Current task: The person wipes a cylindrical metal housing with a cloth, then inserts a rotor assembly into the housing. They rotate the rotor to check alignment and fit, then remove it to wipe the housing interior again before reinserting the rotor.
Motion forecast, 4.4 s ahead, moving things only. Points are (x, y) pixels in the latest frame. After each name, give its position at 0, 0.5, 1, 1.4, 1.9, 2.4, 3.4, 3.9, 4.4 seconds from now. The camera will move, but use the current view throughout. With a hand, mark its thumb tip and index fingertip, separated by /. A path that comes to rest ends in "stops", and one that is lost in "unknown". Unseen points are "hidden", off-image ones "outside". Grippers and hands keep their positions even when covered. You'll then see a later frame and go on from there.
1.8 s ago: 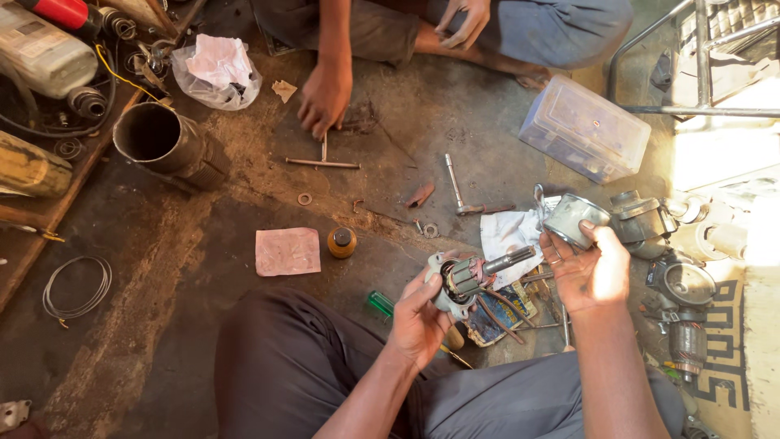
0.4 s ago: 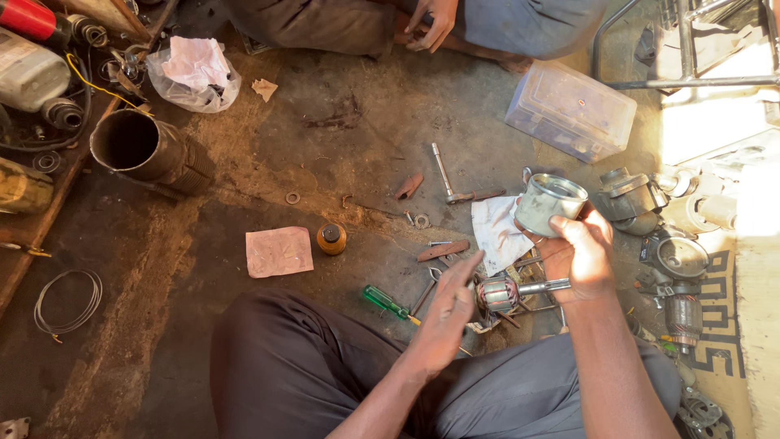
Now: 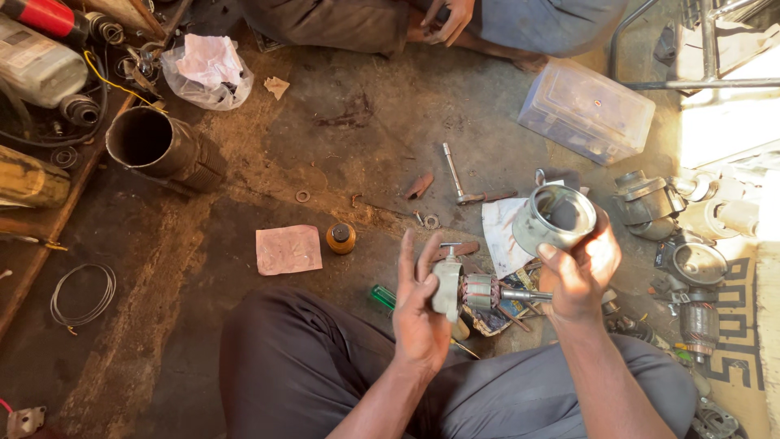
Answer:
cylindrical metal motor housing: (555, 219) (554, 228) (539, 223) (559, 227) (533, 264) (501, 275) (491, 281) (475, 277) (487, 300)
rotor assembly with shaft and end cap: (477, 291) (475, 302) (479, 303) (456, 292) (448, 282) (453, 281) (461, 293) (443, 293) (451, 307)
left hand: (433, 281)/(412, 234) (423, 269)/(459, 271) (443, 272)/(465, 265) (414, 264)/(442, 256) (403, 260)/(427, 252) (409, 260)/(437, 257) (422, 274)/(459, 266) (413, 264)/(442, 265) (432, 281)/(452, 274)
right hand: (550, 248)/(572, 200) (552, 260)/(567, 202) (563, 234)/(531, 200) (585, 228)/(558, 201) (543, 267)/(527, 237) (507, 279)/(503, 249) (494, 281)/(489, 251) (481, 324)/(526, 205) (521, 350)/(493, 241)

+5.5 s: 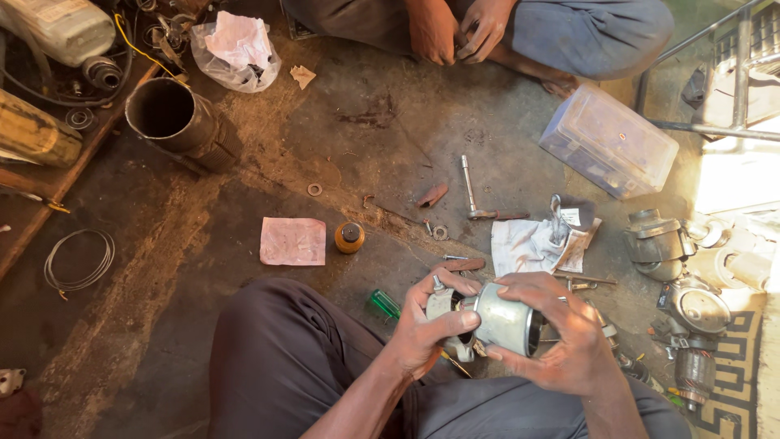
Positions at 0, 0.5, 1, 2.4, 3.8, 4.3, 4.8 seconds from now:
left hand: (471, 319)/(467, 294) (471, 315)/(475, 300) (468, 318)/(474, 303) (466, 302)/(474, 302) (458, 302)/(462, 292) (466, 317)/(469, 304) (467, 312)/(467, 302)
right hand: (492, 352)/(506, 292) (501, 357)/(511, 291) (501, 359)/(516, 304) (505, 354)/(509, 293) (515, 341)/(513, 292) (511, 338)/(506, 289) (495, 357)/(495, 300)

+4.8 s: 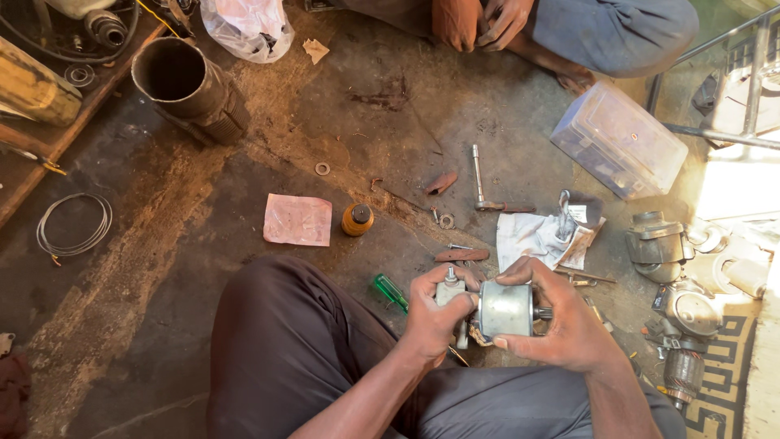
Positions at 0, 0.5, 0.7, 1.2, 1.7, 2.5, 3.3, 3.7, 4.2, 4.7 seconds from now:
cylindrical metal motor housing: (506, 310) (510, 311) (508, 309) (507, 311) (494, 314) (488, 316) (491, 311) (488, 311) (494, 312) (480, 314)
rotor assembly with shaft and end cap: (467, 309) (472, 310) (471, 307) (470, 310) (460, 312) (457, 304) (460, 304) (459, 307) (462, 305) (499, 321)
left hand: (474, 298)/(476, 289) (466, 280)/(477, 290) (460, 279)/(481, 279) (456, 282)/(479, 287) (456, 282)/(482, 278) (447, 259)/(474, 284) (427, 261)/(480, 283) (430, 265)/(476, 286) (433, 261)/(479, 267) (441, 258)/(475, 281)
right hand: (502, 344)/(504, 288) (502, 345)/(507, 289) (501, 343)/(505, 289) (495, 343)/(503, 288) (498, 351)/(494, 286) (491, 353)/(501, 286) (498, 352)/(501, 281) (492, 346)/(494, 282) (498, 351)/(503, 282) (488, 361)/(501, 287)

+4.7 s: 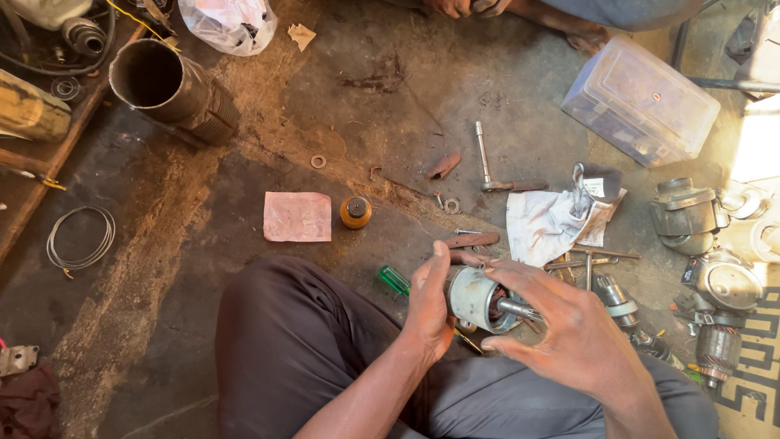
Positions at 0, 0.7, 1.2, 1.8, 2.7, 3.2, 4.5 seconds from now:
cylindrical metal motor housing: (479, 299) (473, 295) (484, 287) (481, 286) (474, 309) (469, 314) (466, 316)
rotor assembly with shaft and end cap: (500, 304) (499, 301) (455, 284) (452, 285) (472, 309) (469, 318) (470, 324)
left hand: (437, 244)/(474, 264) (415, 246)/(462, 266) (426, 247)/(469, 257) (425, 247)/(468, 257) (429, 246)/(468, 265) (431, 246)/(469, 269) (435, 249)/(469, 271)
right hand: (488, 346)/(497, 270) (492, 338)/(497, 266) (496, 325)/(502, 256) (494, 320)/(497, 260) (483, 368)/(491, 279) (494, 344)/(491, 282) (491, 342)/(493, 284)

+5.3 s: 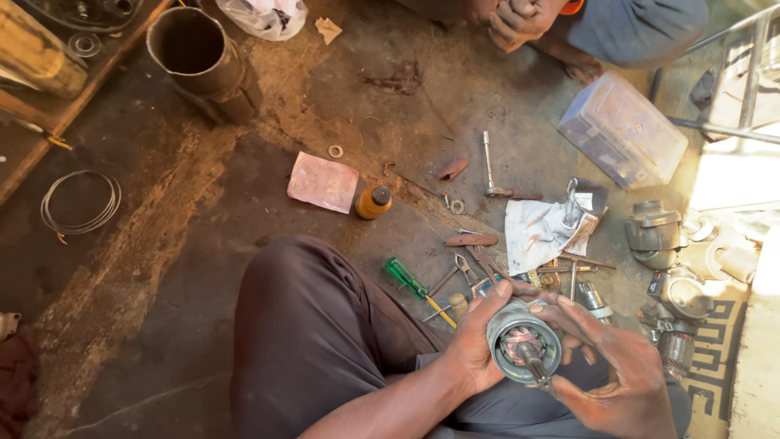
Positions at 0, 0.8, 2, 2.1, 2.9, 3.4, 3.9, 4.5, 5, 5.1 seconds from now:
cylindrical metal motor housing: (524, 344) (392, 236) (460, 250) (454, 249) (452, 267) (451, 274) stops
rotor assembly with shaft and end cap: (524, 348) (391, 236) (458, 246) (455, 242) (436, 251) (434, 253) (434, 251) stops
white cloth rag: (536, 232) (536, 232) (536, 232) (536, 232) (536, 232) (536, 232) (529, 222) (483, 210) stops
left hand: (500, 285)/(530, 297) (354, 210)/(402, 196) (430, 226)/(435, 231) (419, 217)/(428, 223) (459, 248)/(430, 227) (456, 245)/(432, 233) (457, 244)/(436, 234) (460, 240)/(444, 234) stops
right hand: (550, 377)/(567, 291) (677, 267)/(688, 249) (483, 276)/(491, 203) (473, 270)/(484, 202) (454, 296)/(470, 242) (471, 278)/(480, 238) (539, 227)/(538, 225) (466, 215)/(469, 209) (460, 219)/(462, 214) (461, 218)/(464, 212)

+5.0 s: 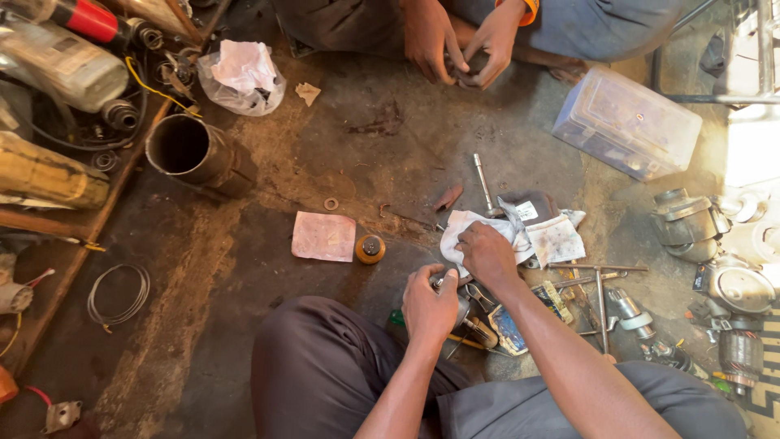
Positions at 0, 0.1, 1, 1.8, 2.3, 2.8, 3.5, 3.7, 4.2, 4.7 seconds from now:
white cloth rag: (475, 235) (474, 235) (473, 235) (516, 245) (547, 279) (547, 278) (543, 276) (542, 277) (545, 271) (540, 269)
left hand: (453, 273)/(439, 268) (452, 271)/(439, 268) (445, 268)/(436, 265) (440, 263)/(436, 256) (539, 269)/(537, 256) (536, 267)/(533, 262) (533, 266)/(534, 264) (536, 268)/(537, 268) (528, 262)/(530, 263) (520, 258)/(521, 265)
right hand: (458, 247)/(460, 242) (458, 247)/(461, 240) (464, 248)/(468, 237) (537, 237)/(530, 226) (560, 270)/(552, 262) (550, 283)/(543, 261) (551, 276)/(540, 258) (545, 270)/(540, 263) (557, 255)/(543, 247) (548, 274)/(540, 251)

